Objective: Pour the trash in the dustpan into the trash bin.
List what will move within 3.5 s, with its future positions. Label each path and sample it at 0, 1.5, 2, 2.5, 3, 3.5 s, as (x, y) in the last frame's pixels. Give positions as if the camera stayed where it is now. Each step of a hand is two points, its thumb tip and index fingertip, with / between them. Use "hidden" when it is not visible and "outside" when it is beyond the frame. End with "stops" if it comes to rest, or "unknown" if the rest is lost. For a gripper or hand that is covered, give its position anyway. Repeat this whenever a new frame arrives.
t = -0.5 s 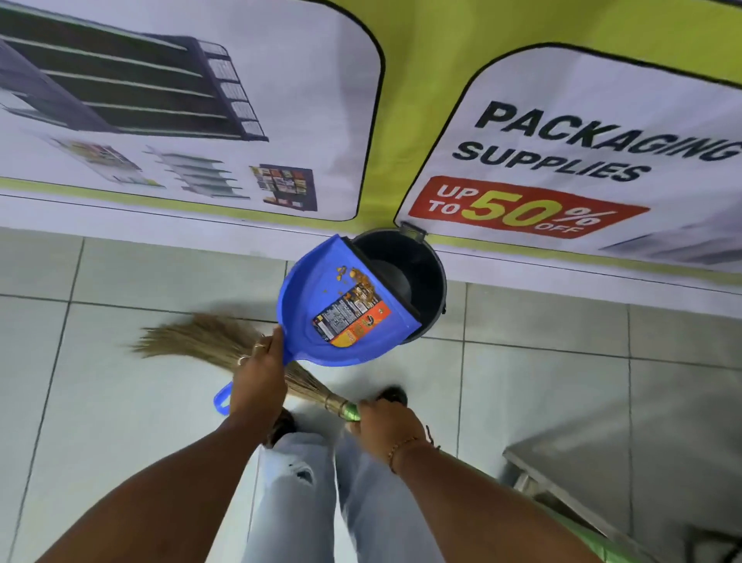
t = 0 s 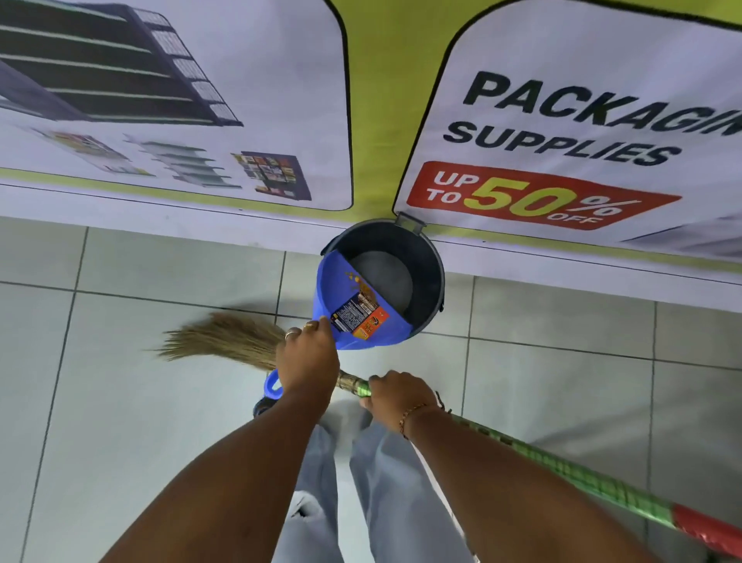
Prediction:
blue plastic dustpan: (350, 313) (337, 282) (104, 281) outside (56, 294) (181, 285)
grass broom with green and red handle: (357, 385) (345, 385) (275, 365) (150, 236) (147, 210) (147, 210)
left hand: (322, 344)/(323, 328) (306, 326)/(300, 312) (47, 376)/(24, 341) outside (34, 365)/(19, 338) (167, 323)/(157, 310)
right hand: (368, 393)/(381, 384) (357, 399)/(372, 386) (213, 380)/(235, 366) (91, 236)/(90, 227) (102, 256)/(91, 236) (177, 285)/(188, 282)

